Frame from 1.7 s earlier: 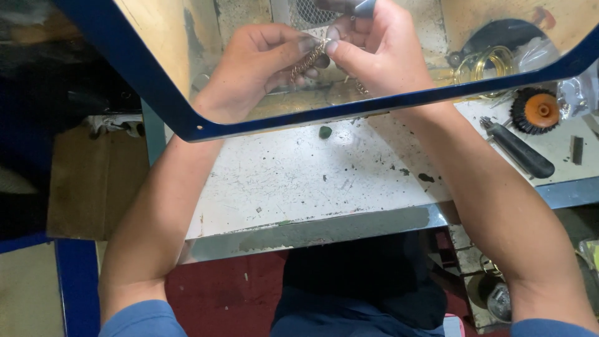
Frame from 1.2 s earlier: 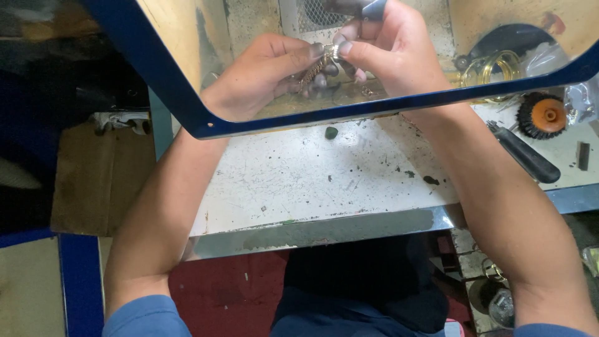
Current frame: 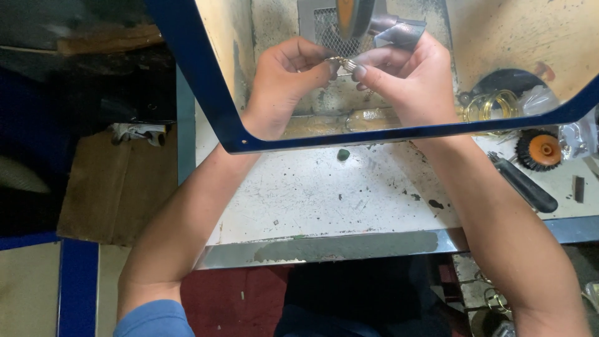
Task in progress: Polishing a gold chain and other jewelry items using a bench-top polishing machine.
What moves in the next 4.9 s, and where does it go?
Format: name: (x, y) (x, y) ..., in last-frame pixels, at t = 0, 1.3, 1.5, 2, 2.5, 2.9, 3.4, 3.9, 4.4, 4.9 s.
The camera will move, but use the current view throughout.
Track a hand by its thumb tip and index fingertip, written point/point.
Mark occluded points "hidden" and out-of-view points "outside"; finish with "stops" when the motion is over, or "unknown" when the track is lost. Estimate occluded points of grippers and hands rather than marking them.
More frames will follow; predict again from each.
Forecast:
gold chain bracelet: (343, 64) (343, 46) (342, 44) (349, 48) (349, 44) (352, 47) (338, 48) (342, 49) (349, 41) (351, 49)
left hand: (338, 67)/(332, 60) (342, 48)/(326, 37) (340, 47)/(326, 36) (339, 52)/(327, 36) (337, 47)/(329, 32) (338, 44)/(330, 31) (337, 54)/(325, 28) (340, 52)/(321, 29) (342, 42)/(325, 15) (332, 55)/(328, 38)
right hand: (351, 73)/(374, 37) (352, 49)/(389, 21) (351, 47)/(384, 25) (360, 50)/(389, 21) (357, 44)/(361, 35) (359, 41)/(366, 32) (341, 61)/(388, 31) (352, 65)/(389, 37) (349, 49)/(402, 20) (360, 50)/(395, 23)

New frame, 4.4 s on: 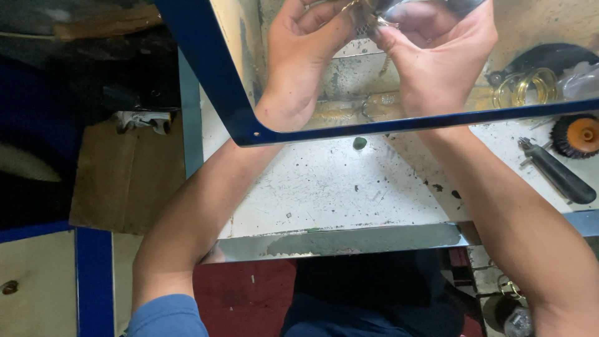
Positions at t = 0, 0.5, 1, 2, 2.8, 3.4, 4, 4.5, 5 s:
gold chain bracelet: (368, 13) (370, 22) (367, 12) (364, 38) (365, 22) (361, 19) (368, 26) (366, 16) (362, 14)
left hand: (361, 14)/outside (349, 30)/(344, 11) (356, 25)/(354, 1) (347, 37)/(347, 18) (356, 19)/(342, 10) (357, 33)/(335, 6) (365, 37)/(346, 13) (362, 28)/(334, 10) (364, 26)/(334, 12)
right hand: (368, 23)/outside (381, 24)/outside (387, 9)/outside (371, 37)/outside (372, 18)/(413, 1) (363, 26)/outside (375, 26)/(408, 9) (372, 22)/(405, 8) (374, 20)/(405, 8)

